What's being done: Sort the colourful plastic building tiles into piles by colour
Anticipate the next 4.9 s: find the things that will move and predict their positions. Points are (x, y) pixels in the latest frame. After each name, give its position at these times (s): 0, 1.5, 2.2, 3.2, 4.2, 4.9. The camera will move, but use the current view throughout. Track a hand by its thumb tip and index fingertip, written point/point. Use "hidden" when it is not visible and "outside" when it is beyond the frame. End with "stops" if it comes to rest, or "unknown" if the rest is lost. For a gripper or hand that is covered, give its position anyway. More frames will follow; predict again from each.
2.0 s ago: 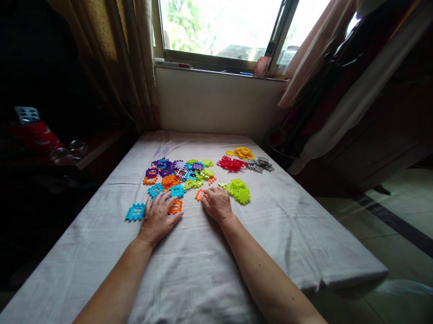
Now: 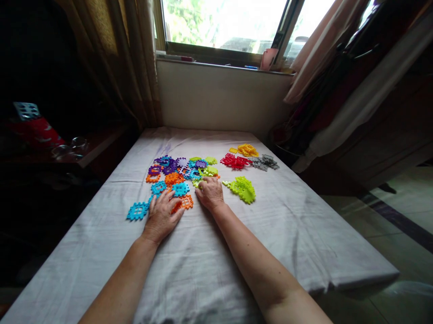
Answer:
lime green cut-out tile: hidden hidden (196, 185) (196, 185) (195, 183) (231, 182)
left hand: (181, 208)/(182, 203) (180, 207)/(181, 204) (180, 208)/(181, 203) (180, 208)/(180, 203) (180, 208)/(181, 203) (199, 202)/(202, 191)
right hand: (196, 189)/(197, 188) (208, 171)/(212, 170) (232, 177)/(235, 171) (199, 191)/(198, 185) (194, 192)/(195, 187) (231, 189)/(231, 189)

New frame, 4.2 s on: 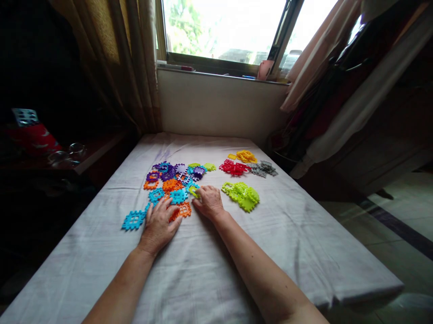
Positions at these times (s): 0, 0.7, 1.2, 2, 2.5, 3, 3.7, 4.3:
lime green cut-out tile: (194, 190) (230, 189) hidden hidden hidden hidden hidden hidden
lime green window tile: (194, 166) (194, 166) (194, 166) (187, 171) (207, 167) hidden hidden hidden
left hand: (178, 216)/(179, 211) (198, 210)/(201, 199) (190, 203)/(191, 197) (172, 194)/(171, 187) (174, 195)/(173, 189) stops
right hand: (193, 200)/(194, 194) (231, 196)/(230, 196) (204, 175)/(204, 168) (190, 174)/(190, 167) (207, 173)/(203, 170) (216, 171)/(215, 167) (230, 180)/(226, 174) (208, 171)/(212, 170)

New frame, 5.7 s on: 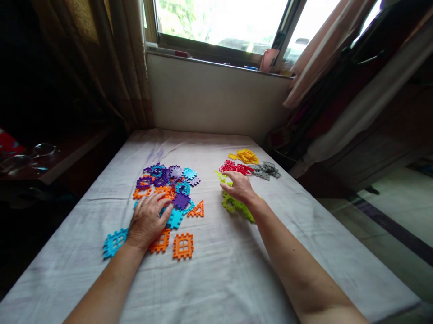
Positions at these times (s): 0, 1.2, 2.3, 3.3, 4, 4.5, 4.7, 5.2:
pile of lime green tiles: (237, 204) (235, 191) (199, 157) (204, 152) (206, 152) (207, 152) stops
left hand: (171, 206)/(170, 201) (192, 184)/(189, 178) (119, 185)/(119, 185) (125, 188)/(126, 187) (125, 187)/(126, 187) (126, 190)/(125, 188) (125, 190)/(125, 188) (130, 189)/(130, 187)
right hand: (222, 184)/(221, 174) (223, 208)/(230, 185) (197, 161)/(204, 154) (195, 157)/(198, 151) (203, 165)/(205, 164) (187, 159)/(186, 153) (189, 154)/(189, 155) (172, 167)/(174, 159)

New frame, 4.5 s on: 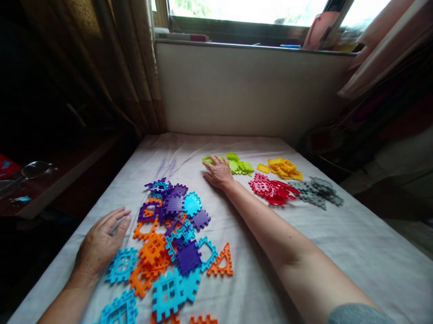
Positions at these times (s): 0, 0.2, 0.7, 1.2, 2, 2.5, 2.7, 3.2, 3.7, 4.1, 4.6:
orange window tile: (204, 320) (204, 320) (204, 320) (204, 320) outside outside outside outside stops
blue window tile: (168, 293) (168, 293) (168, 293) (168, 293) outside hidden hidden hidden hidden hidden hidden
blue four-pane tile: outside outside outside outside outside outside (138, 291) hidden hidden hidden outside
solid purple tile: (189, 257) (189, 257) (189, 257) (189, 257) (189, 257) (189, 257) (189, 257) (220, 267) (225, 269) (226, 269) hidden
left hand: (127, 220)/(129, 214) (126, 220)/(129, 214) (132, 219)/(134, 212) (133, 217)/(138, 211) (103, 248)/(112, 236) (84, 231)/(101, 217) (84, 258)/(99, 240) (189, 302)/(186, 260) (170, 297)/(177, 271) (161, 303)/(165, 283) outside/(190, 305)
right hand: (204, 173)/(203, 164) (206, 165)/(206, 166) (185, 187)/(188, 174) (155, 210)/(153, 198) outside/(184, 282) outside outside (224, 277)/(223, 254) (228, 272)/(223, 256) (236, 265)/(228, 253) (215, 300)/(208, 292)

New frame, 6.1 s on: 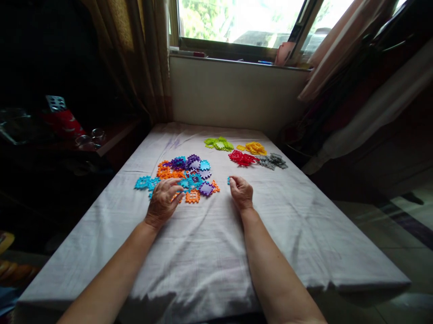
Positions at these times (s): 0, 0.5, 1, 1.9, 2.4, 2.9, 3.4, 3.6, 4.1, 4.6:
blue frame tile: (184, 184) (207, 188) (242, 182) (243, 184) (243, 184) hidden hidden hidden hidden hidden
blue four-pane tile: (157, 192) (157, 192) (158, 193) (188, 186) (213, 179) (245, 184) (246, 187) (246, 187) (246, 187) hidden
blue square tile: (143, 183) (143, 183) (143, 183) (143, 183) (143, 183) (143, 183) (145, 187) (146, 187) (193, 191) (227, 180)
left hand: (182, 193)/(182, 191) (201, 196)/(203, 192) (161, 198)/(156, 194) (183, 197)/(185, 193) (183, 198)/(185, 189) (147, 188)/(137, 179) (146, 191)/(143, 190) (144, 190)/(143, 189) (189, 197)/(191, 184) (182, 189)/(181, 178)
right hand: (231, 179)/(228, 178) (208, 185)/(208, 182) (246, 179)/(246, 176) (206, 187)/(204, 182) (217, 181)/(216, 175) (253, 180)/(250, 179) (258, 181)/(254, 179) (259, 181)/(254, 178) (221, 182)/(219, 179) (228, 179)/(228, 176)

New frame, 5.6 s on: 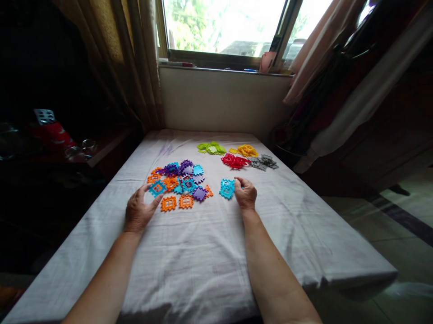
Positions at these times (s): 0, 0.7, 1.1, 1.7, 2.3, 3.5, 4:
blue cut-out tile: (158, 188) (229, 185) (239, 192) stops
blue arch tile: hidden hidden (197, 190) (197, 190) (197, 190) (206, 183) (226, 181)
solid purple tile: (200, 194) (202, 195) (192, 201) hidden hidden (173, 195) (173, 195)
left hand: (160, 194)/(151, 185) (206, 207)/(203, 188) (191, 208)/(194, 202) (186, 195)/(187, 189) (196, 191)/(196, 189) (207, 188)/(204, 179) (217, 183)/(216, 177)
right hand: (237, 180)/(233, 178) (232, 180)/(228, 179) (241, 187)/(238, 187) (248, 183)/(246, 183) (248, 183)/(244, 181) (250, 176)/(246, 175) (247, 176)/(244, 175)

